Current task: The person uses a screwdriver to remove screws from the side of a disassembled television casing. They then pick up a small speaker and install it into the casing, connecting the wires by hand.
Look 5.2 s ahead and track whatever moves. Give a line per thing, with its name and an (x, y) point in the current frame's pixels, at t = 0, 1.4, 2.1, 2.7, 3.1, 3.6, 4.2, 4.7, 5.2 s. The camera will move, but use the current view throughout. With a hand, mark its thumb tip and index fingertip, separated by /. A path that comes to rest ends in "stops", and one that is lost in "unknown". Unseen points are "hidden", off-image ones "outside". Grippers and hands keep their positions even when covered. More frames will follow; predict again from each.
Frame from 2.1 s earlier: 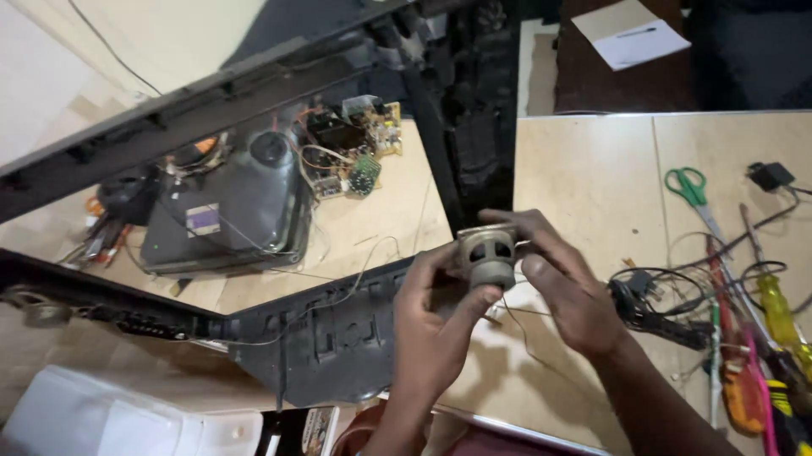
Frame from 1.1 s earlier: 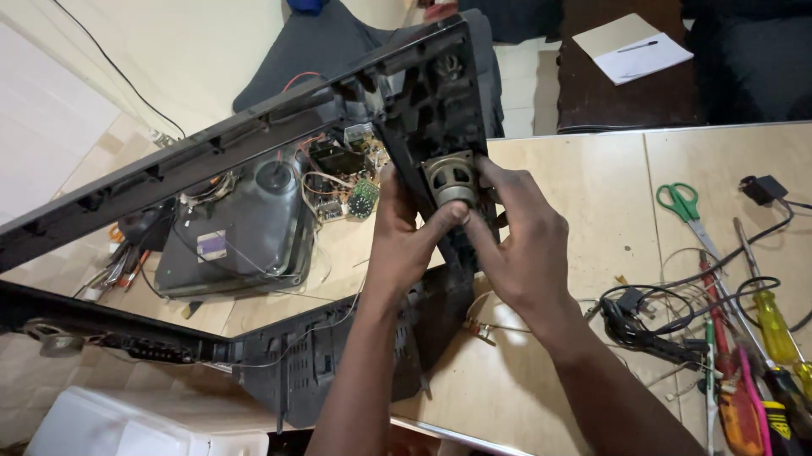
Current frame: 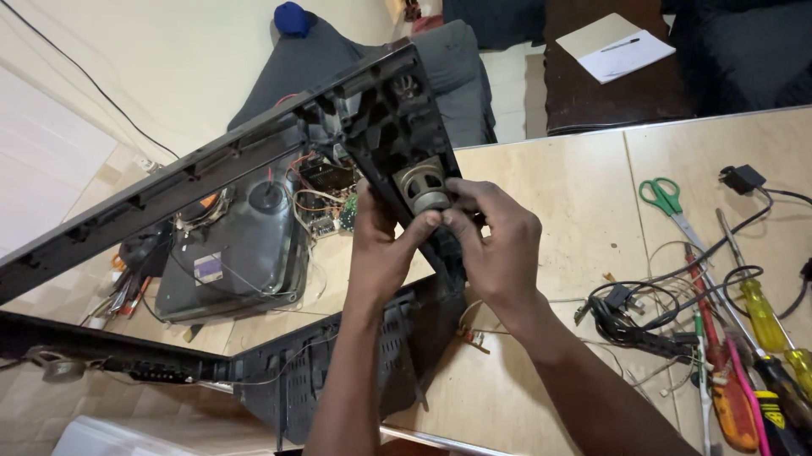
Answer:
small oval metal speaker: (424, 189) (424, 195) (450, 202) (427, 180) (438, 181) (434, 181) stops
black plastic television casing: (391, 142) (400, 145) (471, 243) (462, 235) (406, 130) stops
left hand: (443, 219)/(403, 174) (440, 228)/(384, 193) (447, 224)/(448, 205) (445, 217)/(399, 195) (463, 207)/(405, 162) (451, 206)/(407, 168) (449, 205)/(406, 166) (455, 207)/(408, 167) (456, 208)/(410, 168)
right hand: (444, 206)/(449, 178) (486, 272)/(487, 259) outside outside (663, 286)/(671, 264) (452, 161)/(455, 150) (447, 156)/(451, 149) (444, 147)/(460, 161) (446, 146)/(455, 154)

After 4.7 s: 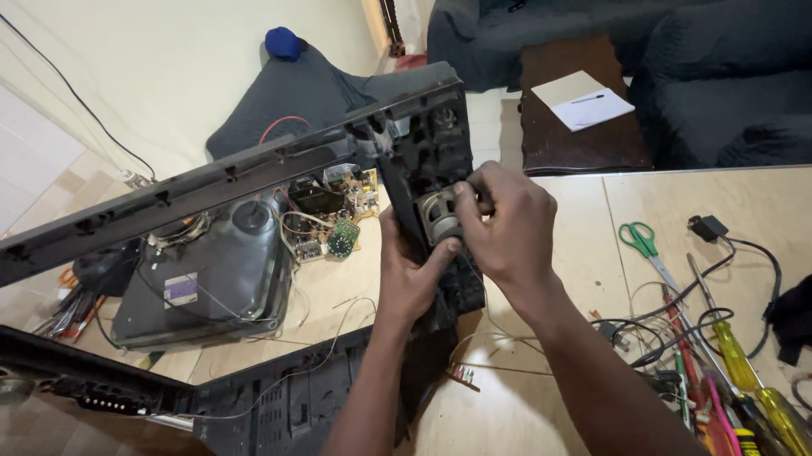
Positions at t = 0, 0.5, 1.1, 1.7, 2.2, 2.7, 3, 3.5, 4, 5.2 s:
black plastic television casing: (416, 167) (419, 171) (415, 172) (416, 174) (416, 174) (415, 173) (415, 173) (415, 172) (417, 172) (400, 163)
left hand: (462, 246)/(420, 205) (462, 247)/(422, 206) (457, 248)/(420, 208) (458, 250)/(418, 210) (456, 248)/(415, 208) (456, 249)/(417, 208) (456, 250)/(416, 209) (457, 248)/(416, 206) (454, 247)/(416, 205) (445, 238)/(402, 200)
right hand: (461, 191)/(473, 206) (462, 191)/(471, 199) (462, 188)/(468, 196) (503, 207)/(505, 221) (504, 220)/(499, 212) (469, 208)/(475, 200) (460, 201)/(464, 196) (460, 205)/(462, 195) (456, 203)/(459, 193) (442, 187)/(456, 193)

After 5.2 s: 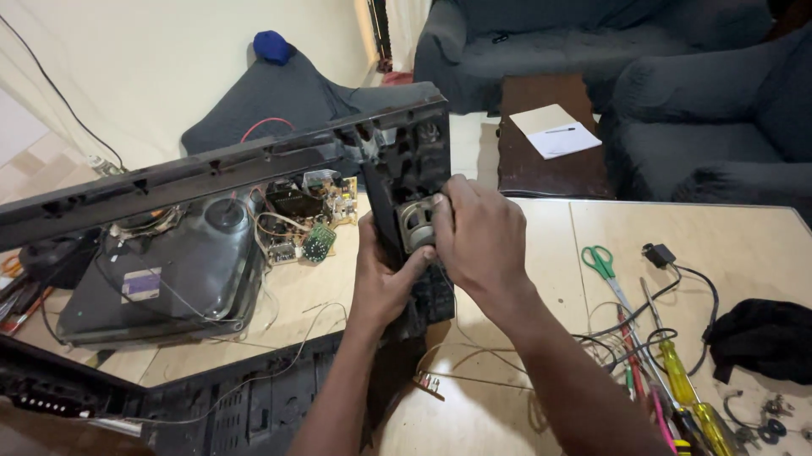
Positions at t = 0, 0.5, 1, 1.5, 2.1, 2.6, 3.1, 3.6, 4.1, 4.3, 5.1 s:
small oval metal speaker: (419, 225) (422, 228) (425, 230) (420, 227) (421, 223) (421, 219) (415, 202) stops
black plastic television casing: (400, 175) (404, 177) (408, 178) (406, 177) (404, 173) (403, 168) (397, 157) (393, 153) stops
left hand: (436, 252)/(397, 210) (437, 252)/(399, 210) (440, 254)/(401, 209) (436, 254)/(399, 209) (435, 248)/(399, 206) (433, 245)/(400, 203) (427, 222)/(387, 195) (429, 223)/(389, 196) (429, 226)/(391, 201) (428, 226)/(388, 205) (424, 221)/(390, 201)
right hand: (438, 202)/(451, 209) (440, 201)/(445, 207) (447, 201)/(446, 204) (443, 207)/(450, 213) (442, 201)/(448, 203) (444, 199)/(451, 205) (440, 191)/(441, 190) (430, 191)/(428, 175) (431, 181)/(445, 190) (427, 175)/(443, 181) (429, 175)/(445, 178)

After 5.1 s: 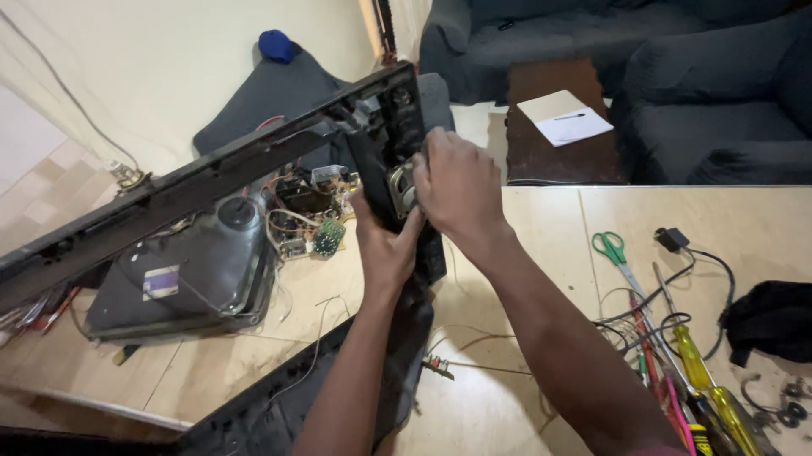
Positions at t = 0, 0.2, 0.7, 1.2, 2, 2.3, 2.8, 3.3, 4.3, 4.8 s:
small oval metal speaker: (403, 190) (404, 187) (401, 185) (407, 182) (397, 184) (412, 189) (417, 205) (426, 204) (447, 204) (447, 204)
black plastic television casing: (379, 144) (381, 142) (380, 139) (380, 138) (373, 139) (381, 144) (397, 194) (456, 280) (447, 254) (447, 254)
left hand: (418, 206)/(384, 189) (421, 202)/(383, 188) (421, 203)/(381, 184) (425, 200)/(375, 181) (413, 200)/(370, 179) (428, 203)/(365, 181) (416, 230)/(356, 208) (400, 264)/(395, 265) (504, 415)/(512, 411) (506, 408)/(508, 400)
right hand: (420, 160)/(436, 162) (421, 155)/(436, 159) (419, 152)/(435, 155) (419, 160)/(432, 158) (411, 152)/(422, 152) (444, 192)/(454, 184) outside outside (517, 421)/(527, 413) (516, 414)/(528, 404)

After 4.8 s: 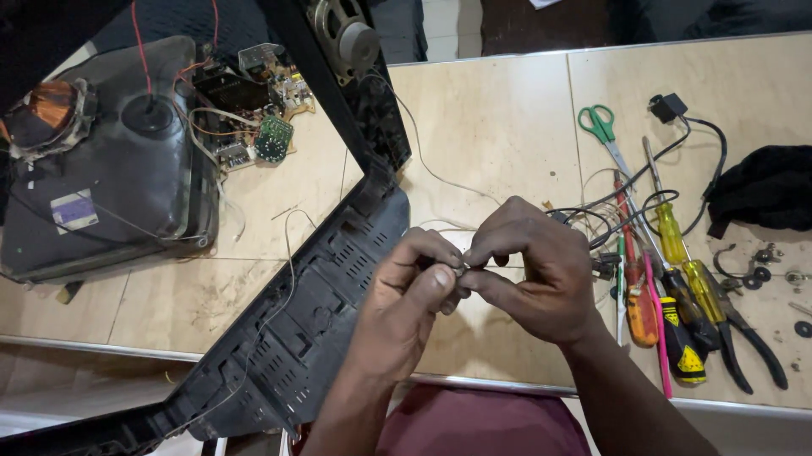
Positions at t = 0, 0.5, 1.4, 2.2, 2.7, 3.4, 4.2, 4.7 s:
black plastic television casing: (355, 101) (355, 101) (355, 101) outside outside outside outside outside
small metal screw: (462, 269) (449, 250) (400, 149) hidden hidden hidden hidden hidden
left hand: (449, 276)/(452, 267) (441, 260)/(445, 254) (373, 191)/(367, 173) (339, 56)/(313, 24) (327, 71)/(316, 45) (321, 62)/(332, 48) (365, 57)/(298, 18) (379, 51)/(305, 16)
right hand: (462, 280)/(473, 268) (457, 260)/(456, 248) (408, 160)/(411, 150) (374, 131)/(375, 131) (394, 131)/(394, 132) (401, 131)/(401, 135) (478, 170)/(476, 180) outside

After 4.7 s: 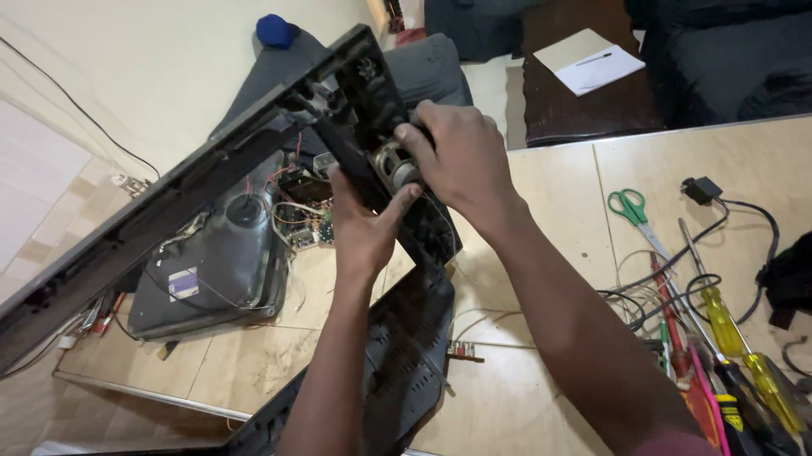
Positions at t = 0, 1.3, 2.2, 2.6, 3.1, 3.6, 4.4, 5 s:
small oval metal speaker: (398, 167) (390, 172) (405, 173) (406, 165) (412, 169) (478, 172) (444, 178) (413, 171)
black plastic television casing: (353, 124) (342, 129) (370, 144) (368, 129) (371, 126) (372, 142) (376, 139) (367, 132)
left hand: (419, 188)/(368, 162) (412, 192)/(352, 169) (419, 202)/(373, 171) (423, 192)/(376, 168) (384, 188)/(386, 175) (368, 186)/(384, 176) (373, 187)/(389, 183) (384, 190)/(382, 170)
right hand: (406, 127)/(424, 142) (394, 143)/(405, 142) (483, 177)/(489, 175) (494, 231)/(503, 209) (402, 197)/(430, 150) (475, 188)/(497, 175) (432, 202)/(464, 170) (401, 196)/(430, 168)

